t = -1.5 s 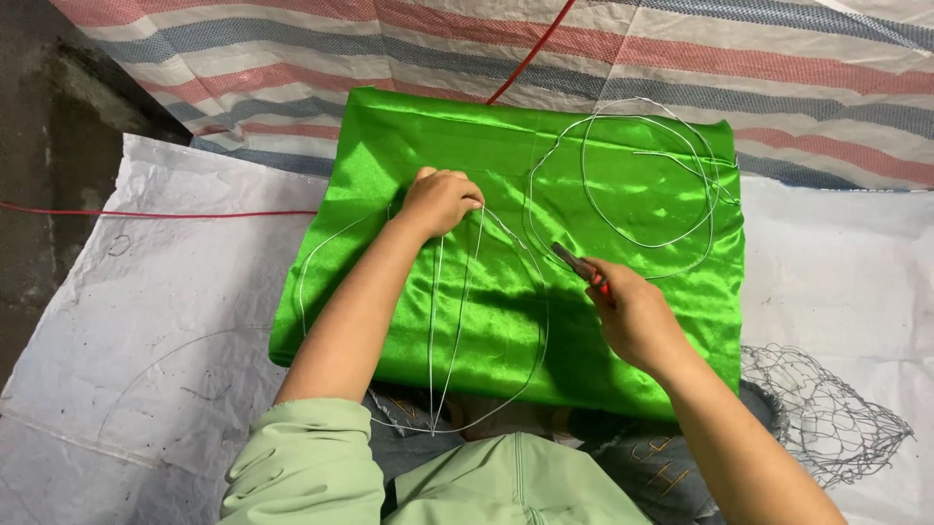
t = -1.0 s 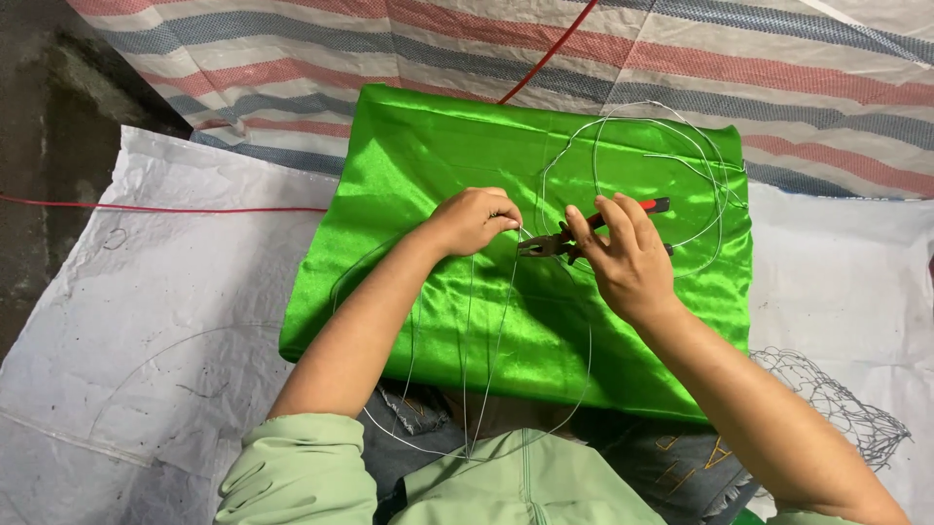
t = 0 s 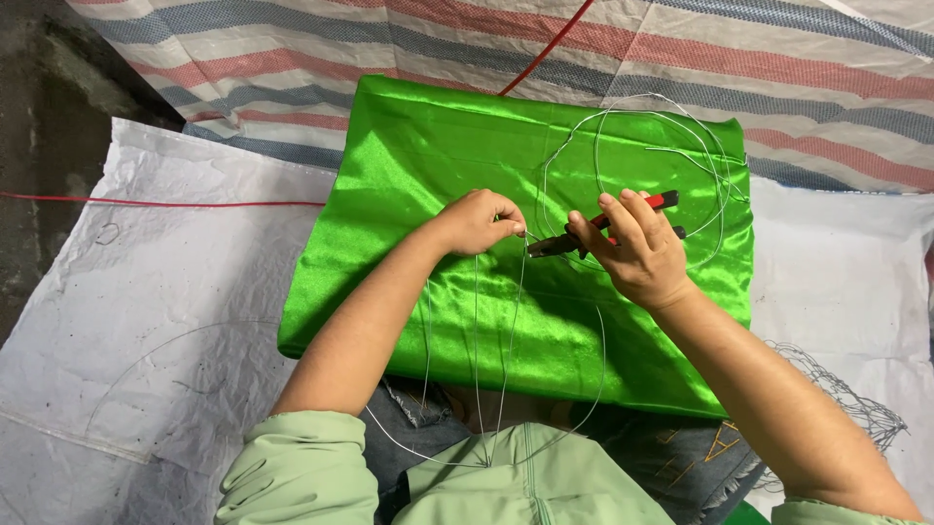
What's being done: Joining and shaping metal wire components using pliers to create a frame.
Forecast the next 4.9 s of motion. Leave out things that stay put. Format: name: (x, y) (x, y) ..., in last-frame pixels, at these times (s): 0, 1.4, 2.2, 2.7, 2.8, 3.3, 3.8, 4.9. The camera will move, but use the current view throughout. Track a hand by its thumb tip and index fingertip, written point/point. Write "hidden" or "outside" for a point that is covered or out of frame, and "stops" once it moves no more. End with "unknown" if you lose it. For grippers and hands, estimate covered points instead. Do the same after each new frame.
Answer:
red and black pliers: (601, 232) (597, 251) (582, 255) (583, 255) (585, 251) (583, 252) (604, 249) (630, 204)
round wire frame with three crossbars: (473, 344) (478, 362) (479, 351) (478, 355) (482, 353) (489, 353) (494, 353) (506, 365)
left hand: (517, 230)/(520, 237) (535, 287)/(529, 261) (526, 282)/(512, 258) (522, 282)/(515, 258) (539, 264)/(520, 254) (528, 257)/(522, 259) (535, 256)/(528, 263) (549, 289)/(538, 277)
right hand: (615, 224)/(571, 212) (604, 257)/(590, 220) (577, 279)/(566, 247) (577, 278)/(569, 251) (579, 274)/(573, 240) (578, 276)/(567, 251) (607, 263)/(595, 231) (651, 155)/(585, 165)

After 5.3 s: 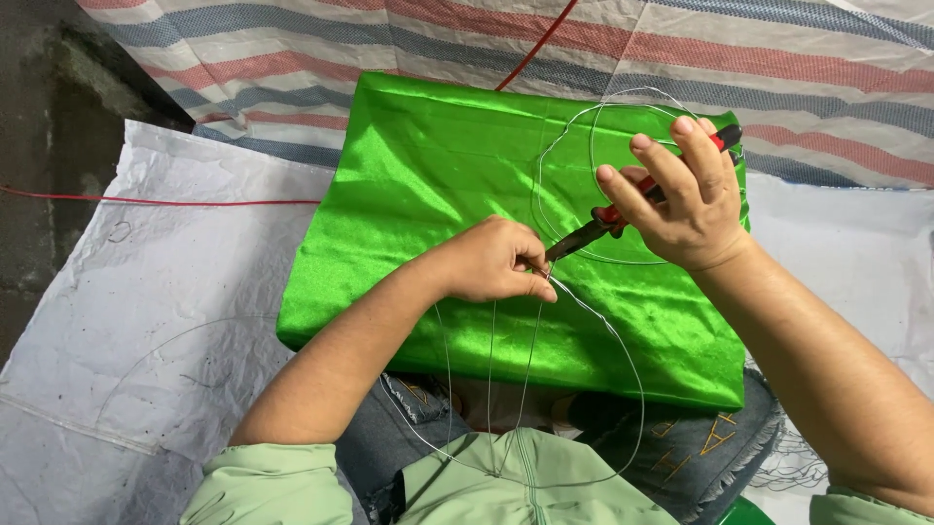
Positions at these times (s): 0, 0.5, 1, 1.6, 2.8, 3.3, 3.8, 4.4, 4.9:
red and black pliers: (635, 203) (633, 211) (614, 273) (608, 330) (656, 281) (649, 275) (643, 278) (637, 283) (620, 288)
left hand: (549, 303)/(535, 285) (552, 309)/(540, 289) (556, 316)/(541, 301) (558, 325)/(540, 312) (544, 279)/(547, 286) (556, 281)/(550, 299) (554, 278)/(545, 295) (542, 299)/(557, 296) (544, 289)/(558, 295)
right hand: (620, 162)/(599, 163) (614, 171)/(604, 166) (615, 254)/(599, 237) (602, 345)/(598, 337) (658, 243)/(622, 231) (650, 246)/(611, 233) (629, 248)/(568, 251) (621, 255)/(601, 240) (636, 282)/(606, 240)

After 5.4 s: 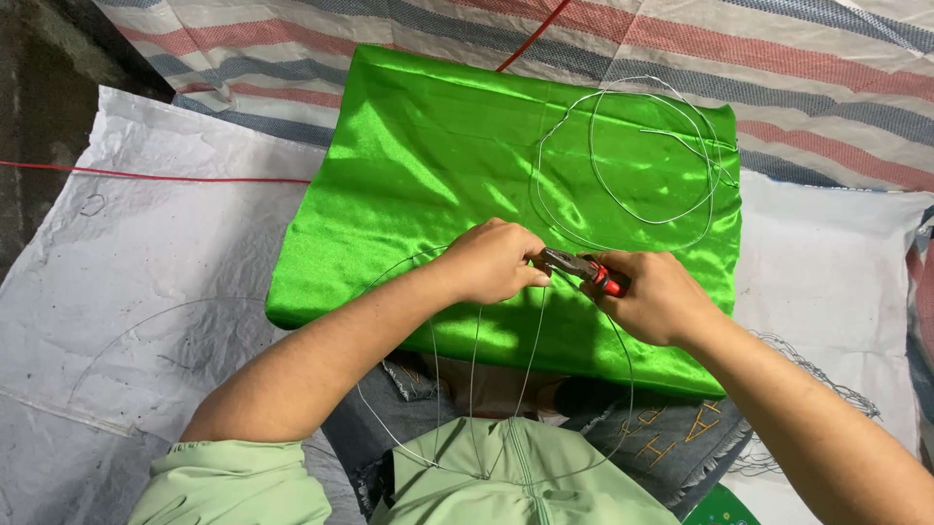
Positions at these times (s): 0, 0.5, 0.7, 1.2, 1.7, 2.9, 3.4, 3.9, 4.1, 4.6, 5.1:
red and black pliers: (598, 276) (601, 275) (602, 277) (611, 289) (627, 299) (590, 267) (598, 254) (641, 236) (638, 237) (600, 254) (563, 308)
right hand: (597, 303)/(586, 267) (593, 299)/(589, 276) (596, 298)/(603, 307) (601, 316)/(619, 329) (626, 322)/(610, 339) (562, 284)/(561, 256) (584, 263)/(583, 244) (648, 223)/(619, 183) (639, 215)/(612, 180) (607, 233)/(593, 223) (554, 315)/(553, 305)

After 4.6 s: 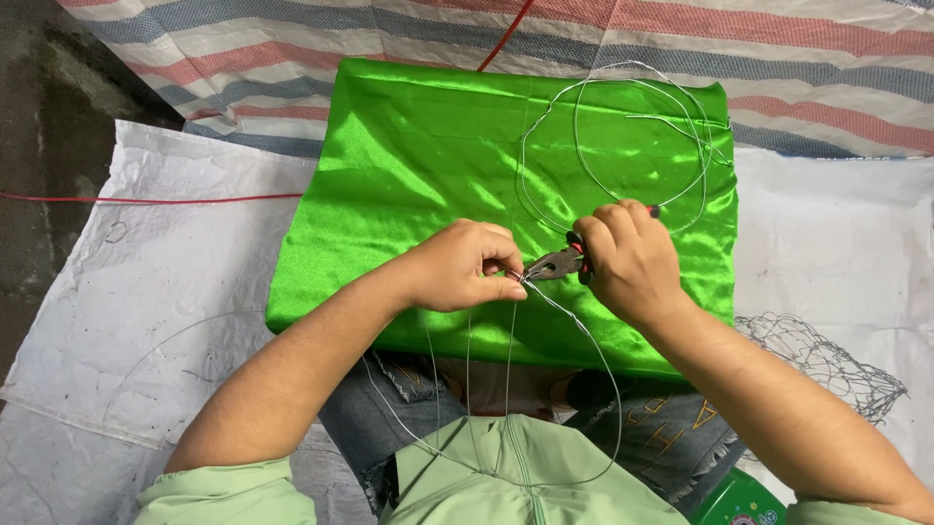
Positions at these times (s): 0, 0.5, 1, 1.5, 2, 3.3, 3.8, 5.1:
red and black pliers: (588, 252) (559, 308) (541, 337) (558, 350) (607, 311) (567, 256) (560, 225) (471, 386)
round wire frame with three crossbars: (487, 372) (486, 371) (485, 372) (478, 366) (466, 370) (459, 326) (432, 271) (450, 270)
left hand: (517, 296)/(514, 287) (518, 297)/(508, 290) (515, 295)/(506, 290) (511, 290)/(513, 278) (502, 279)/(503, 282) (487, 227)/(495, 221) (345, 339)/(352, 361) (452, 370)/(448, 365)
right hand: (593, 230)/(579, 221) (550, 315)/(549, 305) (520, 351)/(535, 379) (542, 362)/(517, 366) (603, 314)/(597, 284) (549, 272)/(551, 268) (535, 213)/(536, 225) (475, 383)/(449, 355)

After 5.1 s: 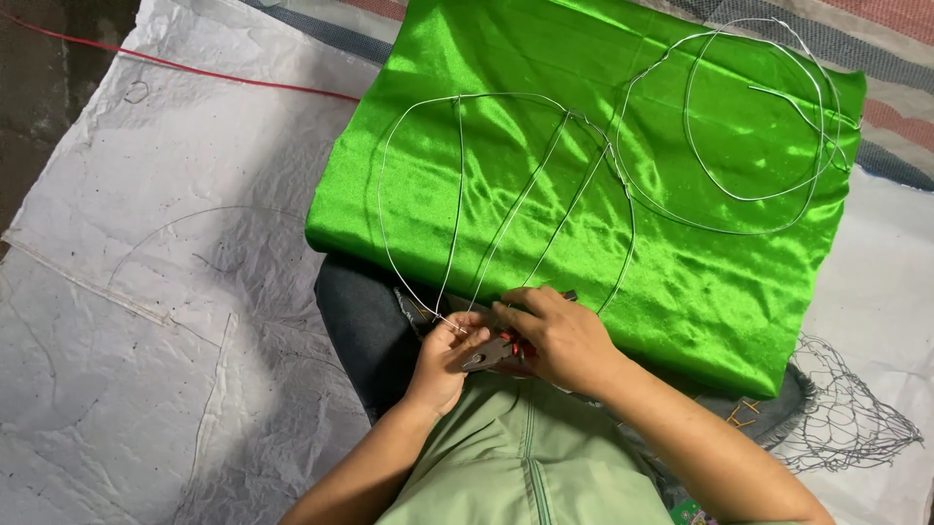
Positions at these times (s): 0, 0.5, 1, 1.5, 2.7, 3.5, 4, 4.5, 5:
red and black pliers: (514, 347) (715, 273) (706, 292) (593, 307) (585, 305) (591, 294) (593, 302) (640, 293) (607, 415)
round wire frame with three crossbars: (506, 219) (487, 209) (496, 198) (504, 203) (496, 199) (512, 200) (516, 198) (512, 199) (473, 159)
left hand: (491, 325)/(484, 319) (485, 339)/(489, 328) (502, 331)/(512, 315) (516, 330)/(507, 321) (520, 330)/(518, 315) (544, 262)/(551, 253) (544, 245)/(557, 254) (543, 247)/(550, 240) (517, 184)/(514, 186)
right hand: (516, 344)/(496, 311) (698, 281)/(724, 258) (701, 305)/(699, 270) (601, 310)/(585, 276) (603, 302)/(583, 286) (599, 293)/(584, 270) (605, 303)/(587, 277) (645, 310)/(631, 291) (638, 428)/(586, 395)

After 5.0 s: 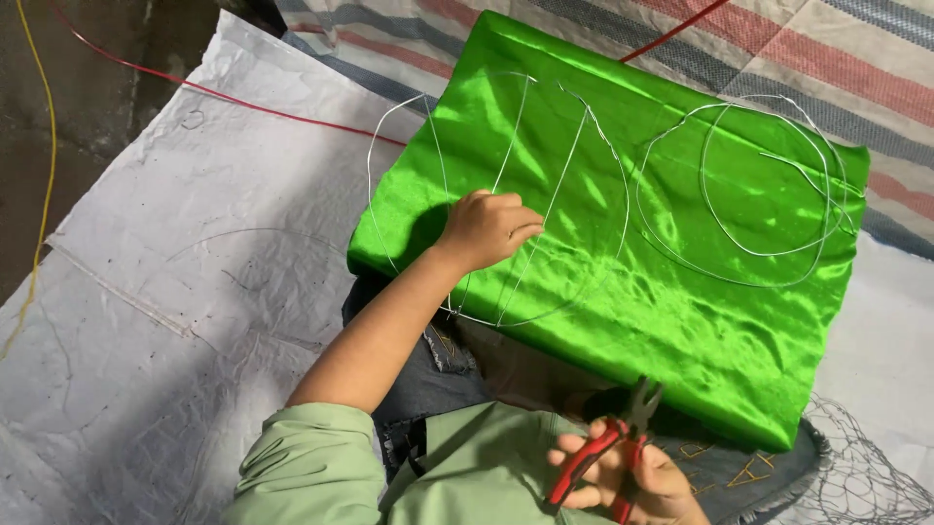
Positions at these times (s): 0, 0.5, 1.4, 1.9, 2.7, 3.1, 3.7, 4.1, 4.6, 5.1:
red and black pliers: (613, 449) (609, 356) (604, 274) (598, 287) (595, 316) (590, 309) (593, 315) (597, 323) (599, 310) (620, 310)
round wire frame with three crossbars: (498, 198) (505, 197) (508, 197) (508, 198) (507, 205) (506, 202) (507, 207) (510, 213) (505, 202) (487, 263)
left hand: (536, 224)/(534, 225) (556, 228)/(565, 194) (559, 242)/(563, 216) (559, 243)/(562, 218) (554, 241)/(559, 221) (565, 254)/(563, 217) (563, 281)/(563, 214) (563, 279)/(563, 217) (554, 259)/(563, 227) (570, 371)/(558, 269)
right hand: (643, 463)/(592, 429) (597, 372)/(590, 357) (597, 284)/(597, 273) (598, 287)/(598, 281) (602, 316)/(596, 301) (593, 310)/(594, 301) (600, 317)/(596, 302) (597, 322)/(590, 303) (604, 314)/(605, 297) (615, 332)/(623, 323)

